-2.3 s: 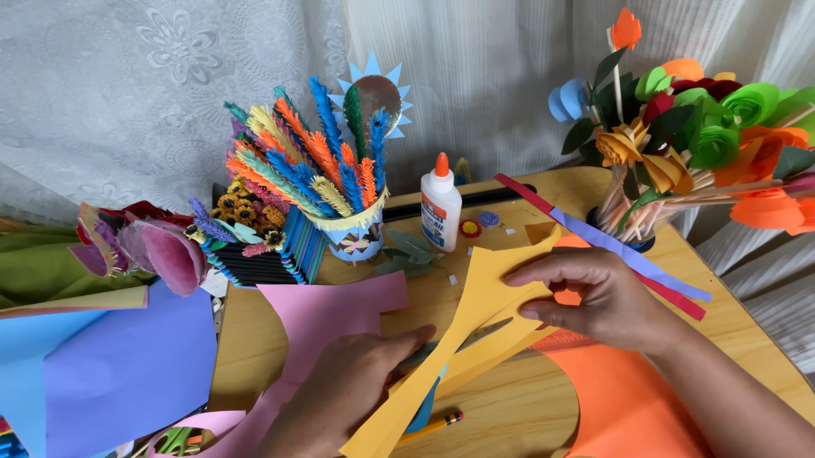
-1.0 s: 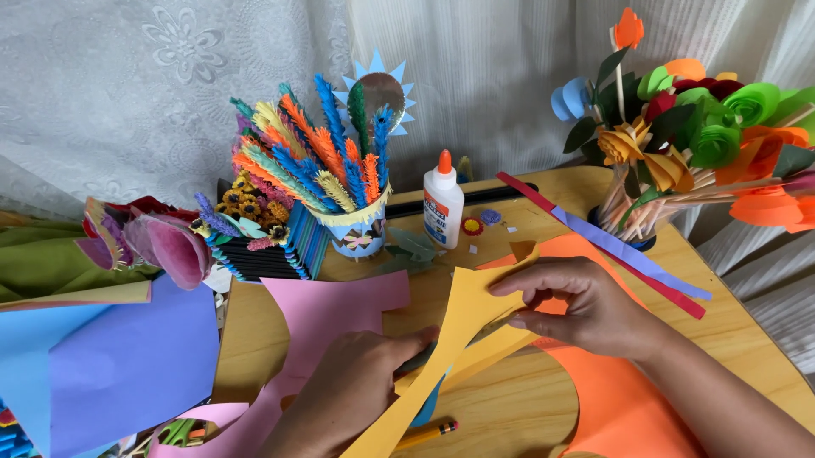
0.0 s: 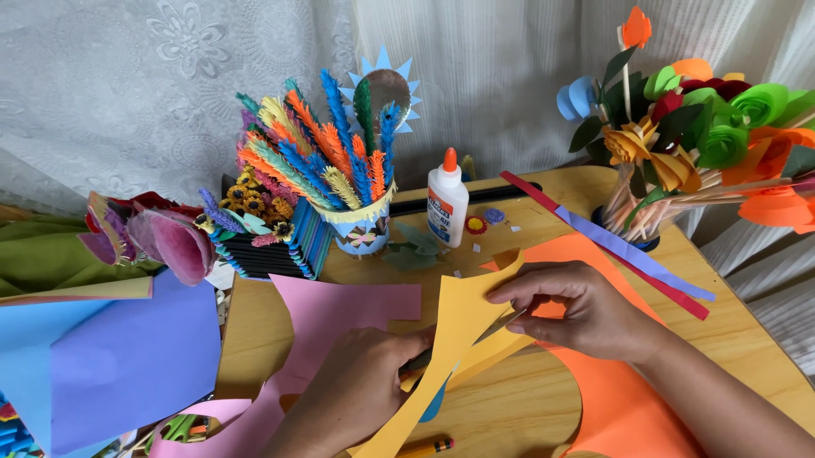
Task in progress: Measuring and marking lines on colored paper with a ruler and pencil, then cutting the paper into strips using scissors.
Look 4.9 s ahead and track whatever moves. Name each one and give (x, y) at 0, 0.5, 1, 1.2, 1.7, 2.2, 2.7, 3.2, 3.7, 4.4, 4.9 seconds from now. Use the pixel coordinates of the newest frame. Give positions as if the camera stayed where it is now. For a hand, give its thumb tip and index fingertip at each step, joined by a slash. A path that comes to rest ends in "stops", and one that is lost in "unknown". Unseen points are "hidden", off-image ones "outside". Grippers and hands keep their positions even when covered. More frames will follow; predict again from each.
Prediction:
blue-handled scissors: (423, 363) (362, 302) (433, 304) (454, 313) (457, 309) (426, 313) (448, 310) (450, 312) (447, 312) (440, 317) (449, 316)
yellow paper strip: (490, 350) (443, 355) (459, 344) (476, 317) (470, 344) (542, 357) (542, 361) stops
curved yellow paper offcut: (446, 350) (428, 321) (458, 279) stops
left hand: (429, 379)/(447, 361) (337, 342)/(361, 299) (452, 350)/(431, 324) (453, 348)/(454, 326) (475, 347)/(461, 325) (418, 360)/(426, 301) (432, 343)/(443, 292) (435, 345)/(449, 298) (421, 347)/(442, 295) (419, 343)/(440, 302) (418, 350)/(437, 291)
right hand: (512, 324)/(491, 300) (517, 312)/(493, 270) (512, 312)/(491, 249) (515, 288)/(507, 227) (502, 313)/(491, 289) (529, 319)/(500, 290) (522, 323)/(492, 299) (523, 325)/(493, 303) (522, 325)/(493, 302) (524, 326)/(492, 305) (521, 328)/(488, 309)

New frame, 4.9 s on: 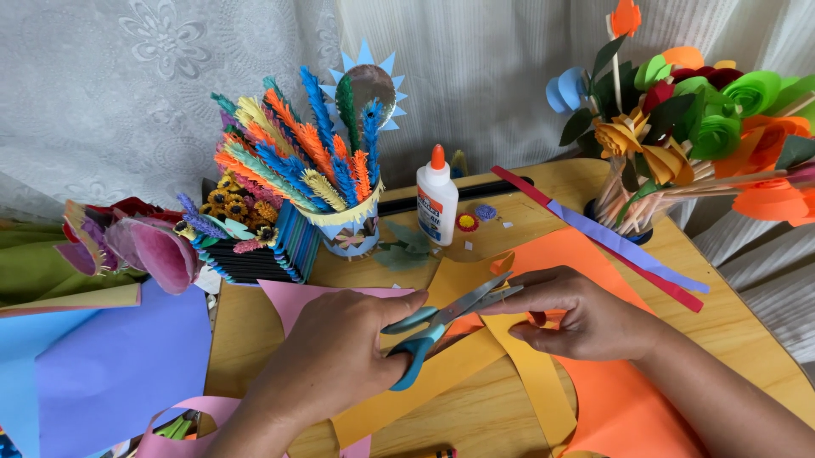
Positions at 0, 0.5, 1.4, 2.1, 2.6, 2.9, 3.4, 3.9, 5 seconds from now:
blue-handled scissors: (439, 319) (436, 321) (444, 316) (431, 301) (417, 289) (428, 295) (451, 312) (461, 324) (449, 317)
yellow paper strip: (535, 366) (535, 367) (537, 368) (537, 366) (542, 359) (549, 364) (534, 407) stops
yellow paper strip: (433, 379) (433, 379) (433, 379) (433, 379) (433, 379) (433, 379) (456, 377) (434, 393) (472, 330)
left hand: (407, 356)/(426, 293) (409, 349)/(429, 299) (407, 354)/(428, 290) (423, 338)/(440, 329) (440, 331)/(406, 318) (447, 338)/(416, 320) (466, 352)/(440, 325) (469, 357)/(453, 313) (438, 347)/(438, 312)
right hand: (513, 329)/(478, 311) (513, 328)/(478, 311) (511, 328)/(474, 311) (514, 325)/(478, 299) (526, 305)/(509, 299) (521, 319)/(519, 306) (513, 360)/(518, 331) (499, 320)/(490, 316) (513, 297)/(502, 288)

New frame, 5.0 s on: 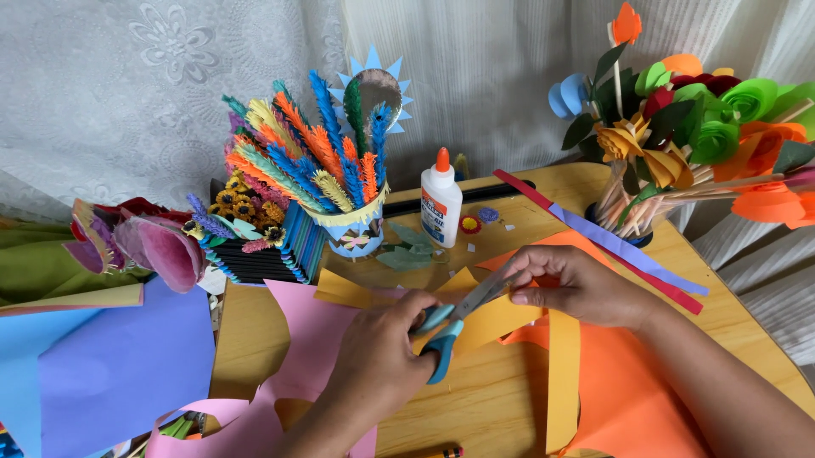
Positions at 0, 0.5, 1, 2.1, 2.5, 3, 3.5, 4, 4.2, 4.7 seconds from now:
blue-handled scissors: (453, 317) (437, 293) (454, 309) (412, 308) (411, 307) (410, 311) (407, 313) (413, 315) (412, 316) (392, 325)
yellow paper strip: (478, 328) (461, 299) (471, 332) (540, 361) (537, 360) (536, 361) (537, 361) (536, 363) (536, 364) (535, 349)
left hand: (442, 346)/(443, 311) (439, 326)/(434, 289) (474, 346)/(463, 314) (421, 362)/(424, 292) (408, 355)/(425, 294) (410, 355)/(422, 298) (415, 356)/(427, 303) (418, 359)/(436, 305) (422, 357)/(432, 329) (368, 350)/(382, 338)
right hand: (515, 298)/(505, 289) (537, 262)/(521, 214) (515, 297)/(503, 257) (511, 312)/(489, 289) (509, 313)/(487, 290) (509, 314)/(487, 288) (508, 313)/(487, 286) (501, 319)/(477, 297) (502, 318)/(477, 290) (509, 296)/(493, 273)

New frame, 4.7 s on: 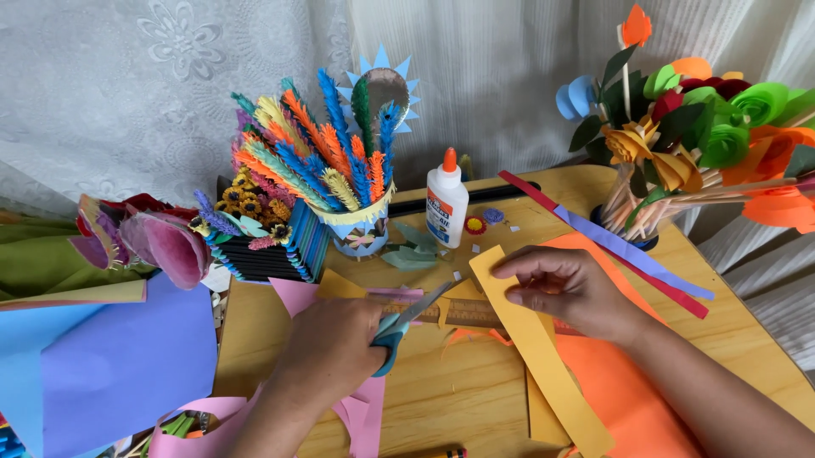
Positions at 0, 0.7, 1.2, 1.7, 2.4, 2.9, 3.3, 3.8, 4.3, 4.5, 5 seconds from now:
blue-handled scissors: (397, 326) (429, 311) (433, 308) stops
yellow paper strip: (540, 352) (499, 276) (517, 316) (529, 315) (545, 372) (513, 365) (514, 370) (504, 370) (491, 345) (490, 349) (484, 348)
left hand: (370, 350)/(384, 338) (452, 334)/(425, 312) (454, 326)/(448, 336) (468, 314)/(471, 324) (462, 357)/(470, 366) (465, 341)/(463, 354) (430, 349)/(451, 357) (433, 357)/(443, 361) (426, 327)/(437, 340) (425, 329)/(435, 345) (423, 341)/(426, 357)
right hand: (513, 298)/(497, 274) (534, 255)/(526, 230) (574, 289)/(570, 285) (592, 314)/(583, 310) (620, 371)/(604, 362) (554, 365)/(553, 361) (567, 377)/(551, 363) (580, 378)/(555, 372) (534, 348)/(515, 332) (543, 350)/(514, 339) (548, 346)/(512, 341)

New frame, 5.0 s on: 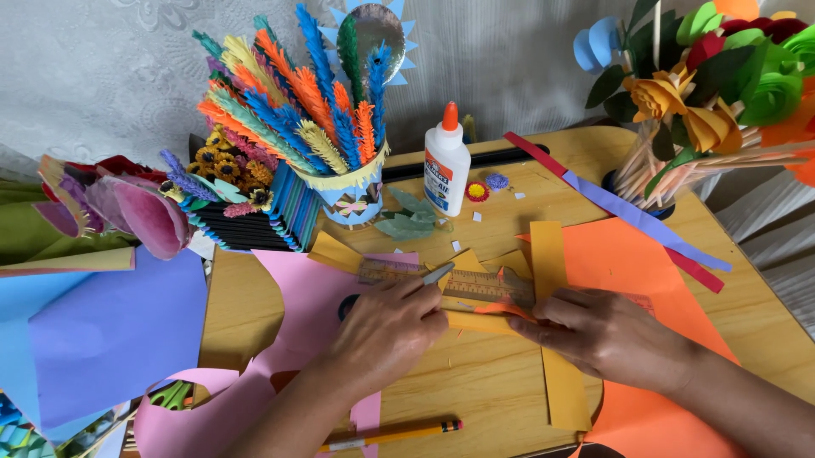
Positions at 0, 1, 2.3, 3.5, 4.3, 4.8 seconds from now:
left hand: (416, 313)/(420, 331) (414, 314)/(419, 333) (406, 317)/(406, 339) (416, 321)/(413, 342) (419, 323)/(413, 333) (448, 306)/(450, 300)
right hand: (548, 320)/(510, 315) (553, 327)/(520, 322) (555, 328)/(520, 324) (554, 329)/(519, 324) (556, 325)/(522, 323) (530, 335)/(528, 327)

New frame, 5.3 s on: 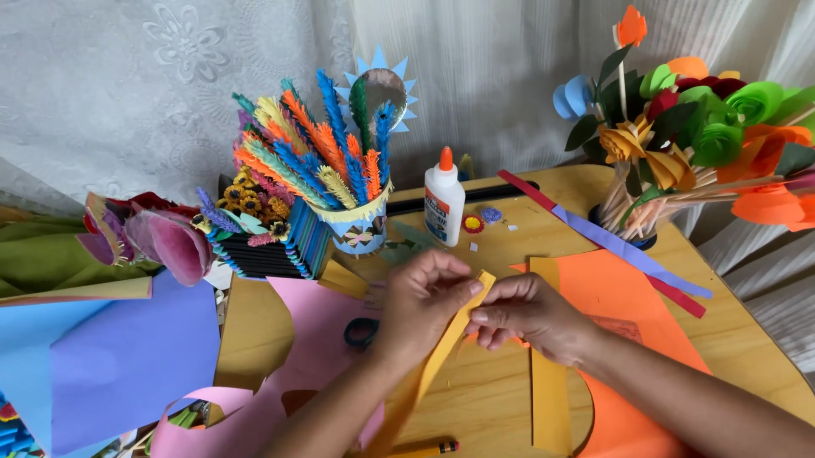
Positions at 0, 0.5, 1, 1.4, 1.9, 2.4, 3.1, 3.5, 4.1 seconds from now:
yellow paper strip: (444, 345) (474, 308) (472, 307) (467, 301) (471, 305) (470, 311) (475, 317) stops
left hand: (478, 285)/(467, 267) (473, 314)/(490, 282) (464, 312)/(480, 285) (459, 310)/(448, 311) (465, 311)/(455, 312) (465, 312)/(455, 310) (467, 317)/(465, 316) (457, 317)/(457, 325) (456, 321)/(448, 333)
right hand: (472, 316)/(472, 319) (504, 303)/(498, 266) (504, 308)/(499, 285) (504, 302)/(503, 285) (492, 315)/(487, 294) (494, 315)/(485, 299) (491, 319)/(485, 305) (492, 321)/(482, 278) (499, 308)/(482, 263)

